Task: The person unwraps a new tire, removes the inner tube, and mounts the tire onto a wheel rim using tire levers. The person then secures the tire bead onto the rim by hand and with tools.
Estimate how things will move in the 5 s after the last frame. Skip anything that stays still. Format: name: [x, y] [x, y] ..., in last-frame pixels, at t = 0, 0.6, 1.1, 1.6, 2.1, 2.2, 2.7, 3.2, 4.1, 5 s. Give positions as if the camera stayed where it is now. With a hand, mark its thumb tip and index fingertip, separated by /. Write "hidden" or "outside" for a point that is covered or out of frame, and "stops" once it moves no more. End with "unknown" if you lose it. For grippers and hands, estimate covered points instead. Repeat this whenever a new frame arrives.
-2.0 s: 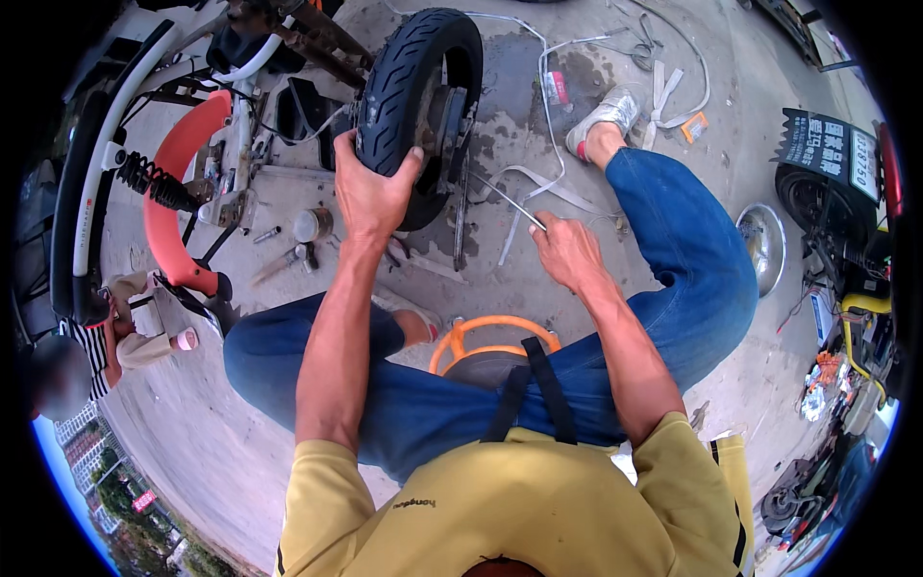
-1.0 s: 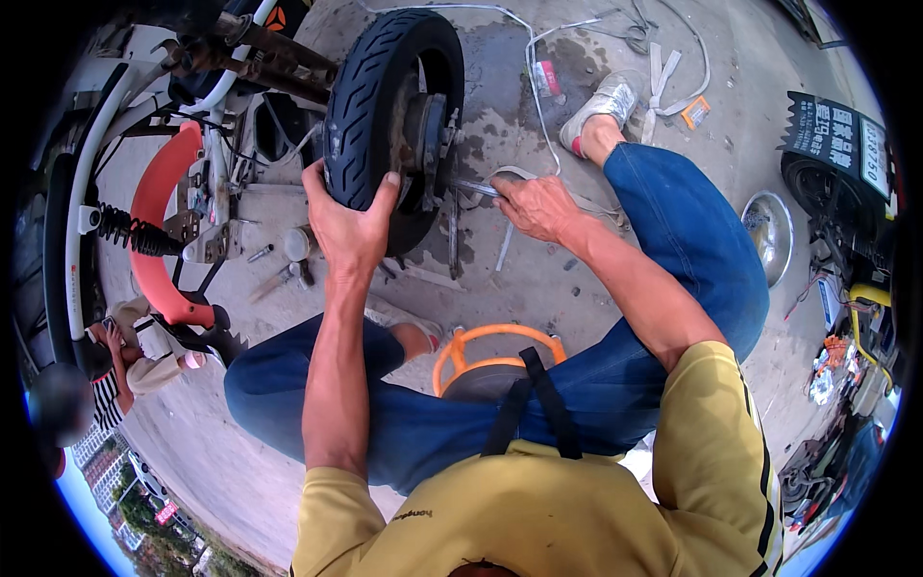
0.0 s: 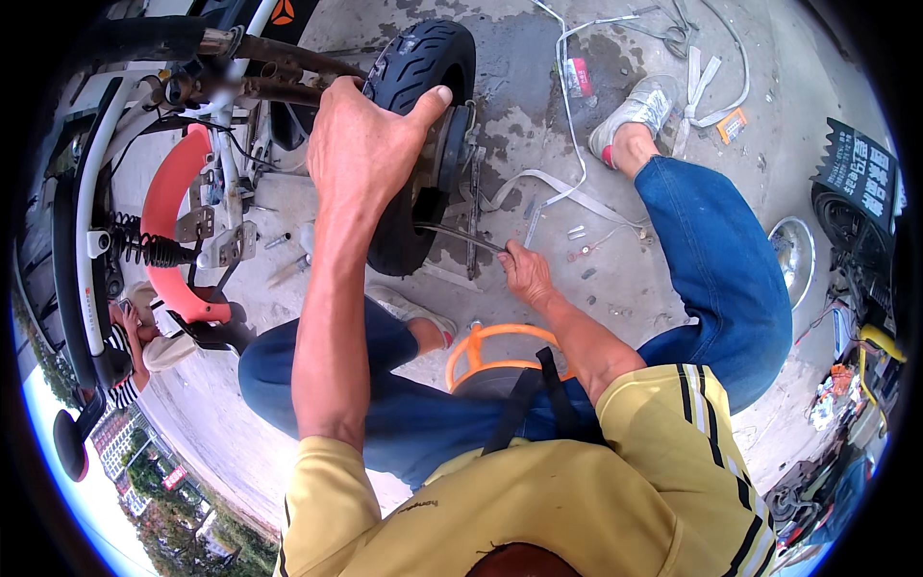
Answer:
black tire on wheel rim: [425, 137] [401, 136] [403, 117] [396, 142] [380, 136] [379, 136] [390, 142] [395, 140] [398, 143] [409, 152]
shiny silver tire lever: [473, 239] [461, 277] [436, 306] [419, 400] [353, 390] [340, 382] [433, 370] [462, 235] [470, 217] [433, 247]
left hand: [440, 100]/[356, 91] [418, 208]/[353, 180] [430, 129]/[349, 107] [408, 259]/[336, 226] [396, 216]/[340, 209] [395, 212]/[347, 208] [401, 215]/[362, 207] [396, 212]/[357, 208] [399, 223]/[360, 218] [403, 117]/[326, 85]
right hand: [499, 255]/[511, 257] [483, 295]/[484, 312] [472, 317]/[469, 322] [425, 347]/[409, 349] [390, 293]/[363, 302] [389, 295]/[365, 302] [491, 338]/[467, 337] [496, 238]/[491, 199] [493, 226]/[492, 205] [436, 245]/[443, 240]

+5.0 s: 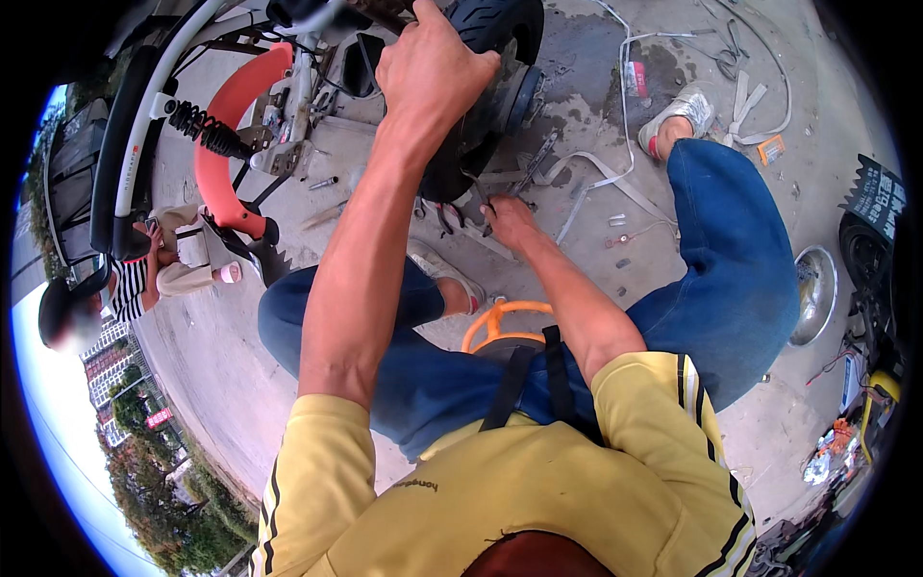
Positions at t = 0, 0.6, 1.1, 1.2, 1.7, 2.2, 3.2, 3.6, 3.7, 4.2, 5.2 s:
black tire on wheel rim: [490, 87] [481, 74] [488, 76] [481, 79] [479, 76] [482, 68] [482, 77] [481, 62] [483, 59] [501, 59] [481, 79]
shiny silver tire lever: [483, 202] [478, 210] [561, 234] [561, 248] stops
long dark steel tire lever: [531, 170] [531, 170] [531, 170] [531, 170] [542, 184] [553, 198] [596, 139] [611, 149] [632, 159] [636, 181] [597, 156]
left hand: [492, 56]/[431, 17] [479, 138]/[421, 102] [493, 154]/[432, 114] [493, 154]/[431, 114] [507, 157]/[449, 115] [498, 145]/[444, 109] [499, 154]/[435, 117] [486, 137]/[433, 100] [483, 130]/[430, 93] [483, 125]/[429, 88] [482, 147]/[425, 111]
right hand: [484, 207]/[490, 206] [474, 229]/[482, 230] [549, 241]/[556, 246] [551, 241]/[562, 244] [511, 195]/[502, 169] [561, 213]/[566, 207] [586, 172]/[583, 187] [593, 141]/[580, 142] [596, 141]/[585, 139] [567, 157]/[563, 152] [577, 134]/[562, 126]

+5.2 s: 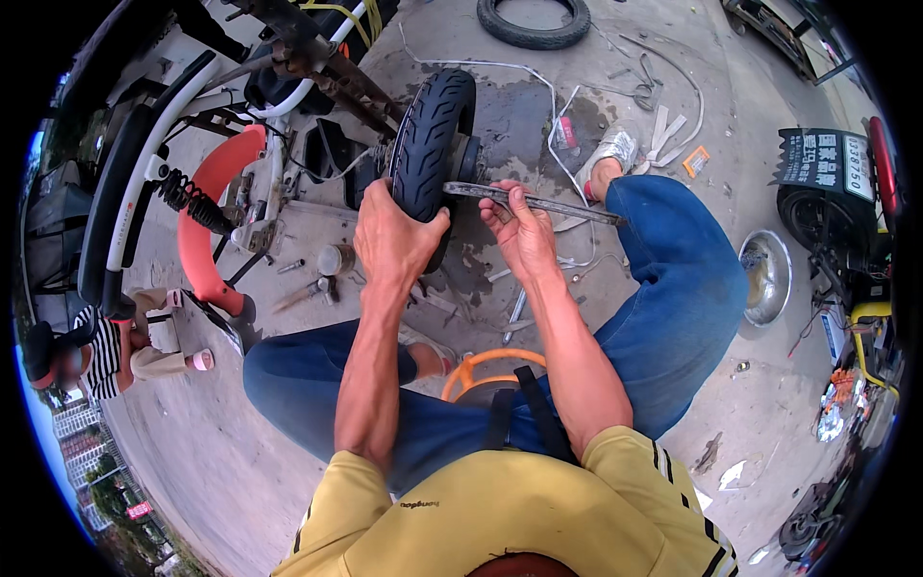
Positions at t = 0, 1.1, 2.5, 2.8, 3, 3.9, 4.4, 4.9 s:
black tire on wheel rim: [433, 151] [424, 127] [440, 145] [439, 145] [443, 146] [435, 140] [431, 140] [437, 131]
shiny silver tire lever: [518, 306] [518, 306] [496, 274] [516, 237] [546, 221] [492, 237] [452, 212] [485, 232]
long dark steel tire lever: [537, 203] [441, 93] [424, 78] [419, 73] [430, 82] [424, 89] [416, 86] [420, 110]
left hand: [439, 211]/[388, 183] [436, 153]/[381, 138] [436, 136]/[385, 129] [434, 134]/[381, 128] [438, 133]/[386, 128] [437, 146]/[385, 140] [433, 152]/[386, 147] [435, 160]/[390, 152]
right hand: [518, 188]/[504, 184] [413, 136]/[436, 128] [493, 274]/[499, 273] [502, 245]/[506, 232] [536, 205]/[534, 197] [513, 257]/[508, 236] [470, 231]/[470, 228] [495, 243]/[497, 234]

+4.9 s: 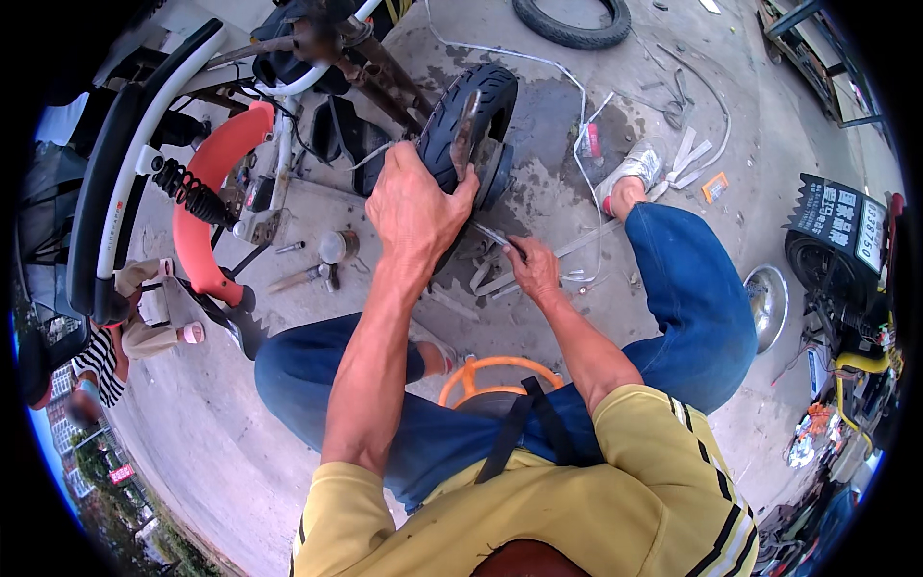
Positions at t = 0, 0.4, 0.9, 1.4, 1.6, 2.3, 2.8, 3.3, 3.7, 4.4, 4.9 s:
black tire on wheel rim: [470, 141] [476, 146] [454, 177] [462, 171] [463, 168] [482, 144] [485, 144] [466, 164] [458, 170] [460, 168] [470, 158]
shiny silver tire lever: [502, 241] [480, 255] [459, 267] stops
long dark steel tire lever: [467, 133] [491, 84] [492, 80] [492, 77] [511, 56] [575, 40] [591, 85] [586, 168] [508, 200] [524, 158] [556, 116]
left hand: [466, 173]/[416, 158] [475, 154]/[421, 137] [480, 123]/[423, 109] [486, 123]/[431, 105] [484, 124]/[434, 107] [495, 124]/[449, 92] [476, 143]/[455, 108] [453, 143]/[433, 113] [449, 144]/[425, 114] [450, 150]/[422, 117] [461, 140]/[426, 109]
right hand: [508, 249]/[511, 239] [487, 263]/[488, 261] [459, 270]/[460, 269] [463, 271]/[465, 269] [470, 272]/[474, 271] [540, 72]/[579, 39] [578, 91]/[600, 74] [600, 168]/[612, 177] [517, 224]/[510, 206] [534, 180]/[530, 160] [578, 129]/[563, 117]

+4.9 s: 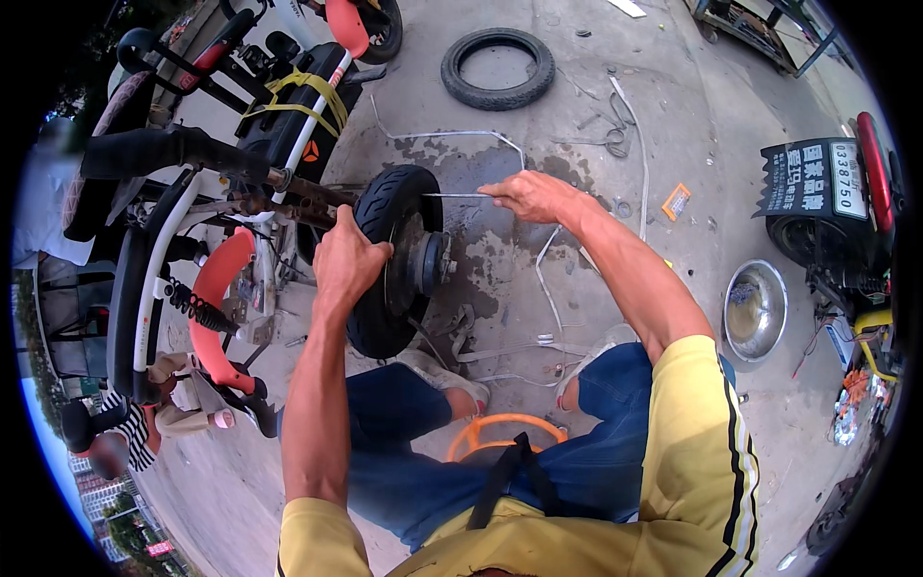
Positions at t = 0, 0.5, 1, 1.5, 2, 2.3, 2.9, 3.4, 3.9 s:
long dark steel tire lever: [476, 195] [451, 153] [448, 156] [446, 155] [445, 157] [454, 164] [458, 204] [484, 242] [432, 268]
left hand: [383, 247]/[352, 227] [387, 249]/[345, 220] [377, 288]/[338, 296] [384, 290]/[337, 294] [385, 279]/[338, 280] [388, 279]/[338, 269] [392, 241]/[346, 221] [392, 232]/[350, 222] [394, 231]/[355, 224]
right hand: [497, 201]/[483, 192] [474, 136]/[471, 137] [473, 140]/[470, 135] [467, 135]/[465, 131] [470, 135]/[469, 135] [476, 152]/[471, 149] [480, 207]/[478, 205] [479, 244]/[473, 241] [426, 241]/[423, 233]

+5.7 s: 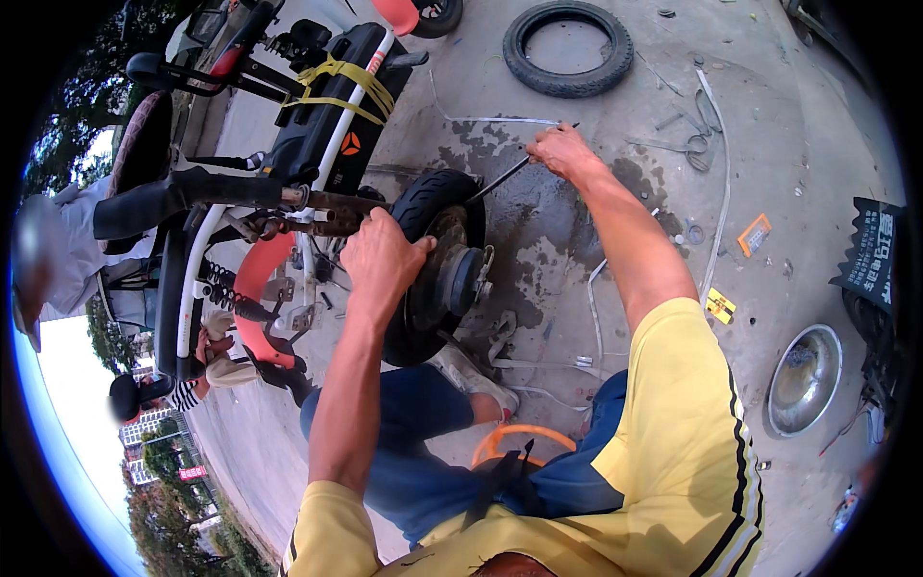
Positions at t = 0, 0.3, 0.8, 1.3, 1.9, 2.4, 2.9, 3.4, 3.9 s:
black tire on wheel rim: [436, 265] [435, 265] [426, 261] [427, 266] [433, 269] [433, 264] [423, 269] [419, 274] [417, 275]
long dark steel tire lever: [519, 166] [514, 167] [507, 177] [512, 180] [510, 180] [516, 177] [531, 211] [598, 282] [484, 296]
left hand: [423, 247]/[381, 230] [425, 245]/[385, 237] [413, 316]/[364, 310] [425, 330]/[385, 329] [431, 339]/[385, 338] [433, 341]/[390, 329] [420, 318]/[383, 305] [419, 311]/[389, 294] [420, 302]/[388, 282]
right hand: [539, 158]/[535, 159] [532, 158]/[531, 157] [529, 166]/[530, 161] [530, 166]/[528, 160] [528, 167]/[526, 161] [540, 169]/[537, 166] [559, 200]/[557, 200] [611, 287]/[613, 279] [496, 322]/[496, 313]

